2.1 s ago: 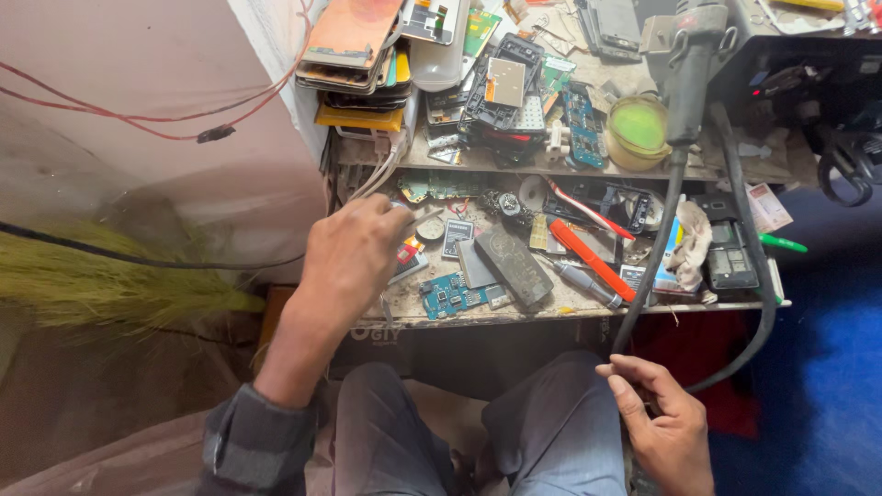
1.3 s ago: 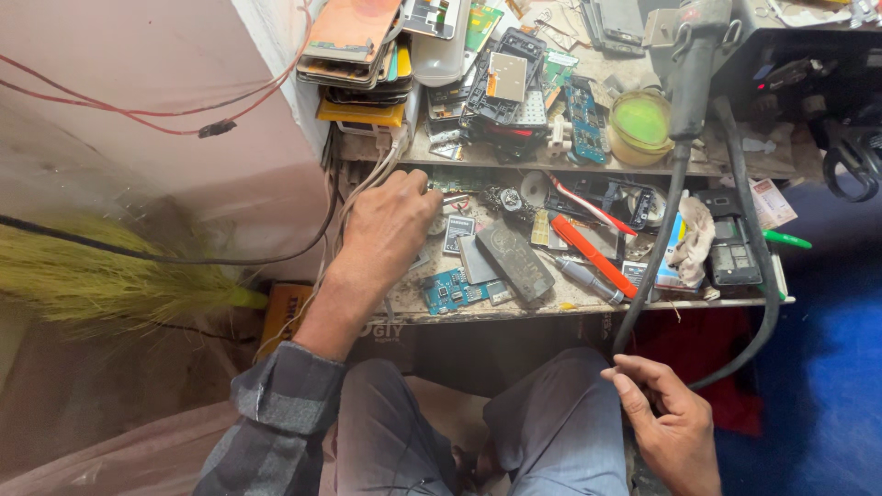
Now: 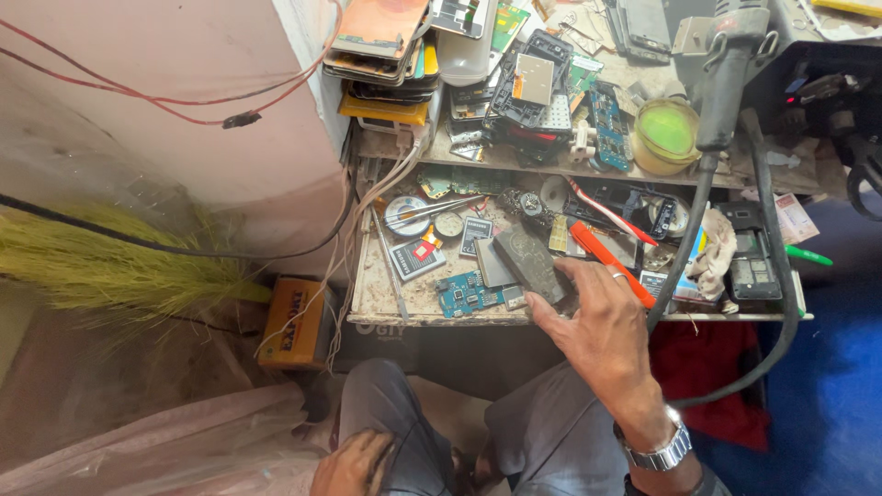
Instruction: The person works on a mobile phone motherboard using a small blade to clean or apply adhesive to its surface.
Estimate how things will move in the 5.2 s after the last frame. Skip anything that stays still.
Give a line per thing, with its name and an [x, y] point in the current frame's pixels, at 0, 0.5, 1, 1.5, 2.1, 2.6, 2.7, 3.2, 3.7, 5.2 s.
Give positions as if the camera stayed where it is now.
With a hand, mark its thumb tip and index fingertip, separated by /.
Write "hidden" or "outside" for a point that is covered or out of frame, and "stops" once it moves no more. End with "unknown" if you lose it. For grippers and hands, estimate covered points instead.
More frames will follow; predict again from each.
blue phone motherboard: [477, 291] [477, 291] [477, 291] [477, 291] [477, 291] [477, 291] [477, 291] [477, 291] [477, 291] [498, 287]
dark grey rectangular block: [532, 266] [560, 270] [701, 262] [634, 281] [597, 294] stops
square silver plate: [496, 262] [496, 262] [496, 262] [496, 262] [496, 262] [496, 262] [496, 262] [495, 257] [521, 247] [608, 258]
left hand: [387, 455]/[391, 434] [384, 452]/[388, 428] [382, 446]/[388, 421] [386, 446]/[392, 423] [387, 453]/[392, 428] [396, 454]/[403, 428] [395, 454]/[402, 428] [397, 451]/[399, 429] [393, 453]/[399, 425] [471, 315]/[470, 258]
right hand: [534, 298]/[562, 264] [558, 306]/[595, 273] [688, 293]/[746, 268] [627, 316]/[671, 282] [589, 327]/[627, 300] [524, 283]/[542, 262] [505, 272]/[528, 245] [470, 264]/[519, 248] [505, 236]/[533, 235] [554, 313]/[545, 280]

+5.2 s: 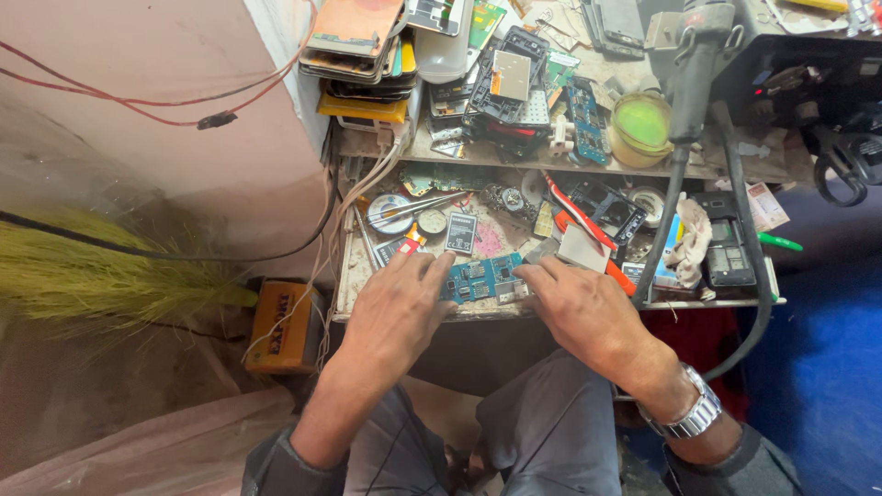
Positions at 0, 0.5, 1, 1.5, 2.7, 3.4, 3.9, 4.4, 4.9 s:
blue phone motherboard: [477, 281] [477, 282] [478, 281] [477, 281] [479, 281] [455, 269] [466, 325] stops
left hand: [450, 310]/[448, 253] [453, 309]/[447, 251] [454, 307]/[447, 248] [453, 305]/[450, 253] [456, 307]/[442, 271] [437, 301]/[436, 273] [469, 357]/[456, 332] [468, 358]/[452, 334] [466, 357]/[449, 334]
right hand: [532, 304]/[522, 272] [542, 297]/[540, 280] [532, 303]/[537, 281] [534, 304]/[538, 284] [552, 314]/[557, 295] [559, 303]/[565, 291] [541, 298]/[553, 297] [527, 288]/[538, 281] [521, 285]/[520, 263]

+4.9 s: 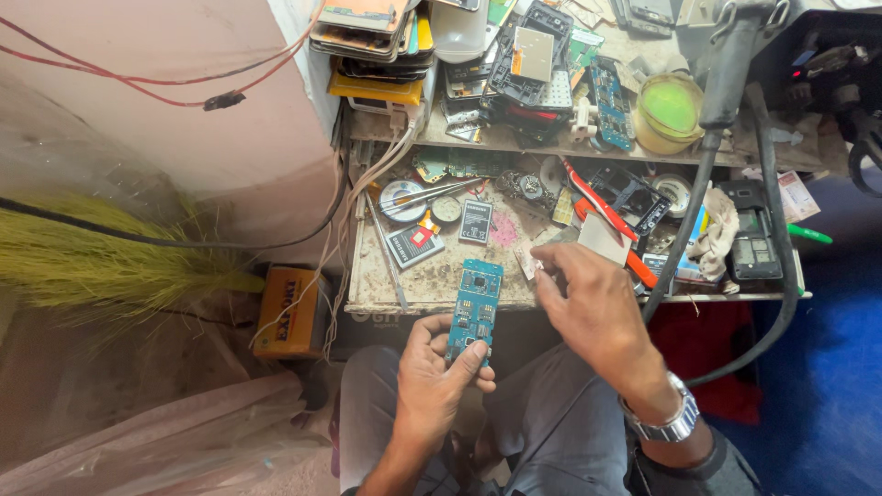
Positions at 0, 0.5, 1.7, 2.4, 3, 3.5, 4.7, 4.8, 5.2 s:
blue phone motherboard: [474, 311] [471, 313] [474, 359] [509, 372] [526, 439] [506, 445] [531, 460] stops
left hand: [479, 345]/[462, 321] [477, 345]/[458, 322] [471, 408]/[453, 368] [420, 406]/[415, 389] [405, 432]/[400, 422] [425, 458]/[433, 435] outside/[501, 481] stops
right hand: [538, 272]/[538, 249] [524, 277]/[536, 250] [573, 320]/[576, 297] [535, 377]/[535, 393] [555, 459]/[569, 476] [542, 466]/[545, 482] [569, 493]/outside [567, 490]/outside [578, 494]/outside

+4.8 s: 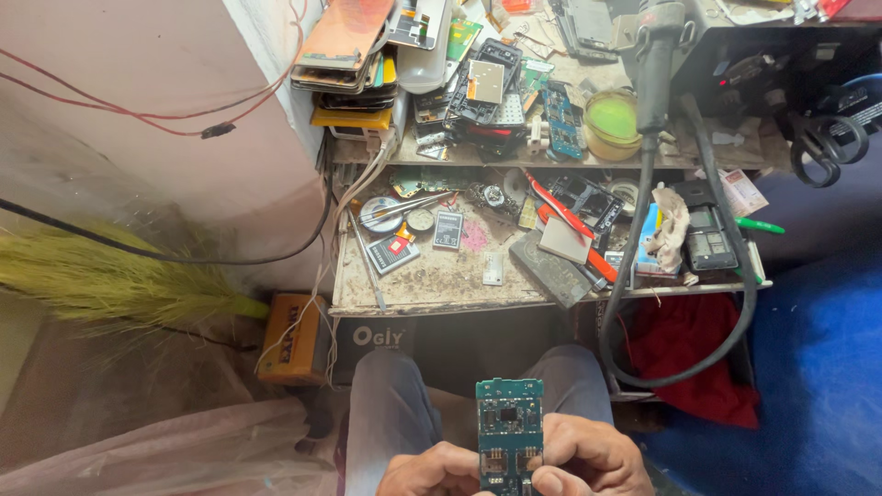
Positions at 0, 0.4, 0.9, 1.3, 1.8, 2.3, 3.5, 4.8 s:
blue phone motherboard: [510, 446] [511, 448] [522, 450] [514, 448] [505, 423] [505, 412] [448, 399] [448, 401]
small metal shield cover: [492, 269] [492, 269] [492, 269] [492, 269] [492, 269] [492, 269] [484, 272] [493, 392]
left hand: [487, 492]/[485, 471] [489, 489]/[489, 468] outside/[493, 473] [493, 491]/[490, 471] [485, 463]/[492, 446] [481, 448]/[488, 438] [447, 404]/[454, 398] [448, 406]/[453, 379]
right hand: [542, 471]/[547, 481] [549, 471]/[545, 480] [552, 482]/[553, 490] [548, 483]/[541, 484] [533, 449]/[535, 460] [533, 438]/[536, 448] [500, 282]/[496, 251] [514, 392]/[506, 363]

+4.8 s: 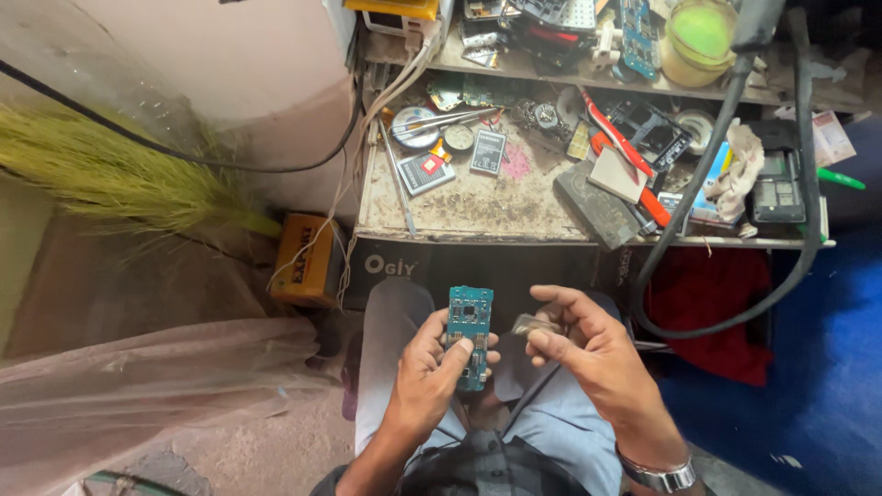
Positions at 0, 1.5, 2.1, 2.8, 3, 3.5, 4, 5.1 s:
blue phone motherboard: [467, 338] [478, 355] [481, 357] [483, 358] [483, 359] [479, 360] [480, 362] [483, 371]
small metal shield cover: [533, 327] [482, 335] [484, 335] [486, 337] [486, 338] [482, 341] [483, 344] [486, 358]
left hand: [467, 342]/[474, 316] [458, 348]/[483, 331] [464, 348]/[487, 336] [464, 350]/[487, 341] [464, 350]/[487, 343] [463, 351]/[485, 348] [459, 353]/[483, 350] [470, 352]/[478, 351]
right hand: [540, 334]/[533, 305] [493, 354]/[500, 323] [493, 354]/[502, 324] [494, 355]/[505, 325] [495, 357]/[503, 327] [493, 359]/[502, 328] [508, 352]/[504, 323] [504, 363]/[504, 355]

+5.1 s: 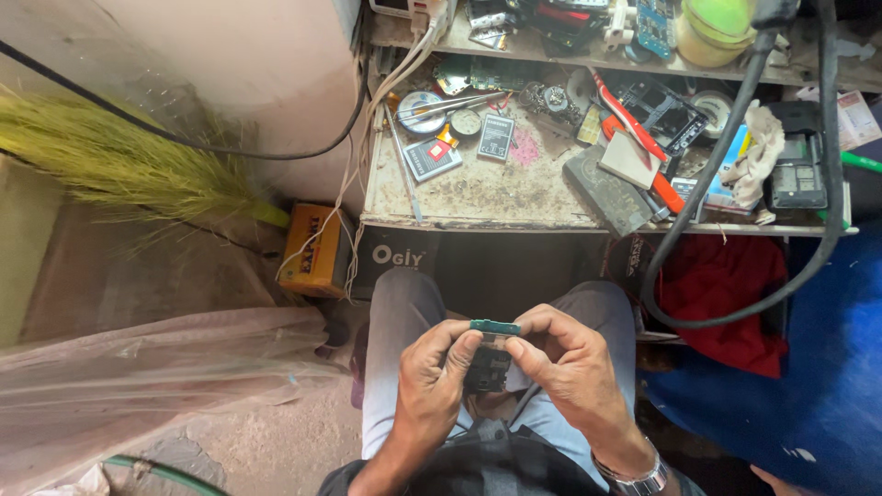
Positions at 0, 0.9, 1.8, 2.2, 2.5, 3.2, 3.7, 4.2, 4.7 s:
blue phone motherboard: [489, 354] [481, 358] [479, 350] [478, 351] [476, 348] [482, 344] [473, 345] [471, 355] [462, 347]
small metal shield cover: [493, 340] [484, 335] [479, 326] [481, 330] [479, 326] hidden hidden hidden [468, 325]
left hand: [477, 335]/[485, 335] [462, 325]/[483, 332] [486, 352]/[482, 320] [483, 350]/[479, 316] [481, 351]/[475, 312] [479, 361]/[483, 309] [471, 361]/[478, 315] [475, 367]/[482, 323] [458, 355]/[449, 298]
right hand: [511, 347]/[511, 339] [502, 356]/[494, 331] [501, 345]/[504, 314] [495, 342]/[503, 320] [494, 339]/[504, 321] [485, 338]/[497, 314] [481, 347]/[490, 316] [485, 346]/[496, 321] [505, 312]/[522, 292]

